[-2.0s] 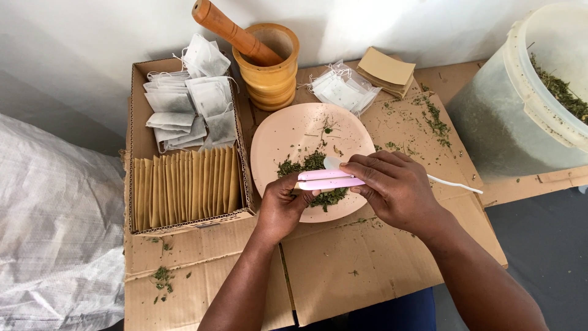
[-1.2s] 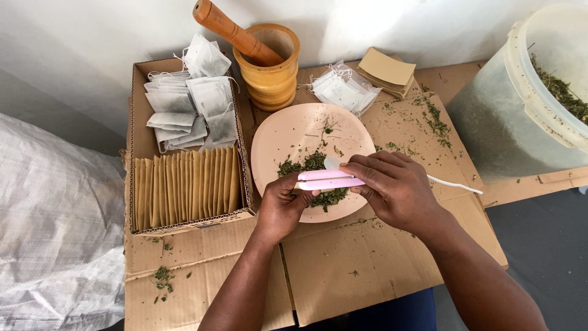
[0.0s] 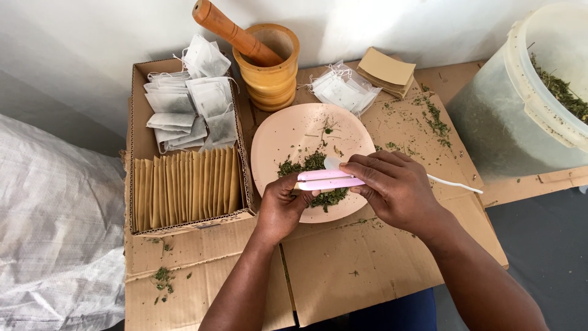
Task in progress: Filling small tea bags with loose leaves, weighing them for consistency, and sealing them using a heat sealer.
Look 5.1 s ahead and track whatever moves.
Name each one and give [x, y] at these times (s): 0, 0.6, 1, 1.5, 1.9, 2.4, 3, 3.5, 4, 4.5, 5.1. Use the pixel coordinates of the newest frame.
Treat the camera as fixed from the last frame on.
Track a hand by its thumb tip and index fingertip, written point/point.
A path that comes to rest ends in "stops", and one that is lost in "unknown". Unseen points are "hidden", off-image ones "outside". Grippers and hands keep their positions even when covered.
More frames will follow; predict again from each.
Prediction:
pink heat sealer: [343, 178] [412, 125] [421, 135] [424, 138] stops
brown paper sachet: [300, 188] [313, 177] [310, 175] [306, 174] [323, 185] [237, 158] [206, 156] [212, 160] [221, 165] [223, 164] hidden
left hand: [320, 187]/[320, 178] [314, 185]/[313, 176] [313, 178]/[311, 174] [312, 178]/[306, 171] [307, 179]/[301, 168] [211, 182]/[200, 156] [197, 177]/[184, 166] [206, 181]/[195, 172] [218, 186]/[212, 180] [232, 171]/[217, 149] [255, 163]/[230, 129]
right hand: [350, 183]/[340, 165] [409, 139]/[415, 116] [420, 144]/[427, 124] [334, 189]/[335, 170] [349, 184]/[343, 173] [340, 184]/[336, 163] [339, 221]/[336, 206] stops

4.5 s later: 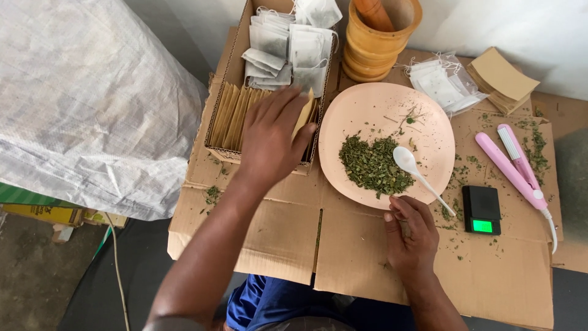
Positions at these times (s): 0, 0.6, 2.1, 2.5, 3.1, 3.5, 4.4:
brown paper sachet: [303, 114] hidden [303, 131] stops
white filled tea bag: [264, 61] [264, 61] [273, 62] [286, 78] [284, 83] [284, 85] [283, 66]
left hand: [311, 123]/[306, 97] [334, 125]/[319, 85] [268, 64]/[271, 62] [268, 80]/[279, 78] [268, 87]/[283, 75] [267, 85]/[286, 74] [277, 55]/[278, 59]
right hand: [390, 215]/[393, 199] [390, 215]/[394, 199] [321, 212]/[312, 206] [305, 196]/[299, 188] [305, 196]/[302, 189] [306, 194]/[302, 188] [306, 188]/[300, 181]

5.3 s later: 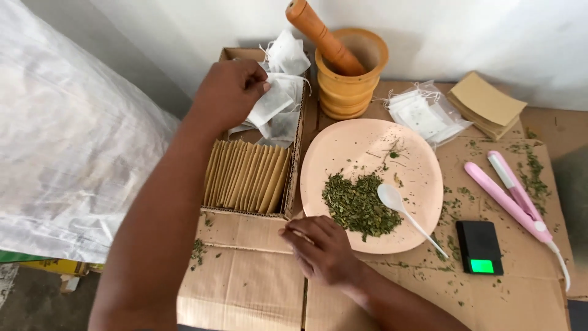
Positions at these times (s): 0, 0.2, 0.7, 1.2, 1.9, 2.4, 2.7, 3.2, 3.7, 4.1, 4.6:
white filled tea bag: [268, 102] [273, 97] [291, 105] [360, 148] [390, 186] [388, 184] [386, 187] [385, 189] [387, 190] [381, 181] [378, 182]
left hand: [265, 85]/[263, 86] [262, 78]/[261, 79] [280, 100]/[264, 72] [348, 150]/[336, 130] [392, 198]/[389, 172] [383, 185]/[384, 179] [378, 182]/[380, 179] [381, 186]/[380, 183] [378, 181]/[382, 181] [371, 177]/[374, 173] [367, 174]/[372, 174]
right hand: [290, 242]/[283, 233] [304, 235]/[299, 225] [341, 203]/[340, 185] [371, 171]/[382, 151] [407, 178]/[410, 154] [407, 183]/[411, 163] [405, 183]/[407, 165] [403, 186]/[405, 166] [403, 188]/[407, 169] [421, 207]/[428, 187] [410, 225]/[416, 208]

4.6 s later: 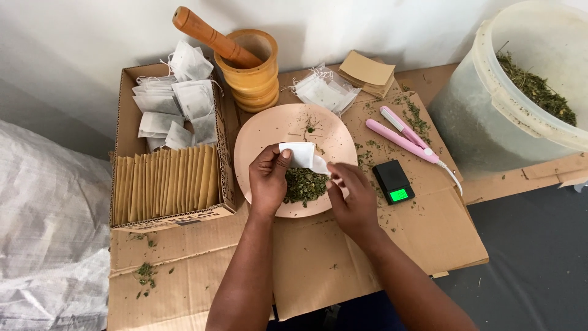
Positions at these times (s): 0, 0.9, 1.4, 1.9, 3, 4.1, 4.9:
white filled tea bag: [297, 154] [300, 152] [300, 152] [300, 153] [304, 154] [352, 181] [389, 167]
left hand: [285, 150]/[290, 149] [299, 156]/[297, 150] [293, 152]/[296, 150] [296, 153]/[298, 149] [306, 160]/[301, 147] [349, 194]/[347, 182] [338, 182]/[338, 170]
right hand: [331, 180]/[329, 163] [309, 145]/[310, 127] [309, 148]/[308, 131] [306, 146]/[299, 136] [317, 148]/[316, 128] [367, 191]/[371, 174] [406, 174]/[406, 155]

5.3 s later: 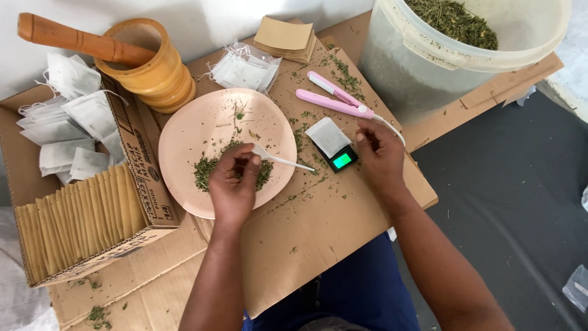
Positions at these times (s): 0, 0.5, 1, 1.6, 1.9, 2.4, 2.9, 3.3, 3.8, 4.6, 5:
white filled tea bag: [328, 137] [328, 137] [328, 137] [328, 137] [328, 137] [328, 137] [324, 136] [322, 138] [324, 135] [233, 148] [212, 154]
left hand: [257, 159]/[253, 147] [244, 154]/[241, 144] [244, 155]/[241, 144] [244, 155]/[243, 145] [244, 155]/[243, 144] [245, 156]/[242, 146] [242, 156]/[240, 145] [241, 154]/[239, 144] [237, 156]/[235, 145] [232, 156]/[212, 134] [205, 149]/[204, 146]
right hand: [362, 134]/[359, 122] [363, 132]/[358, 123] [363, 132]/[358, 124] [361, 132]/[358, 124] [361, 133]/[358, 124] [360, 136]/[357, 125] [332, 126]/[333, 114] [321, 124]/[328, 115] [328, 121]/[326, 111] [243, 137]/[245, 128] [260, 151]/[257, 139]

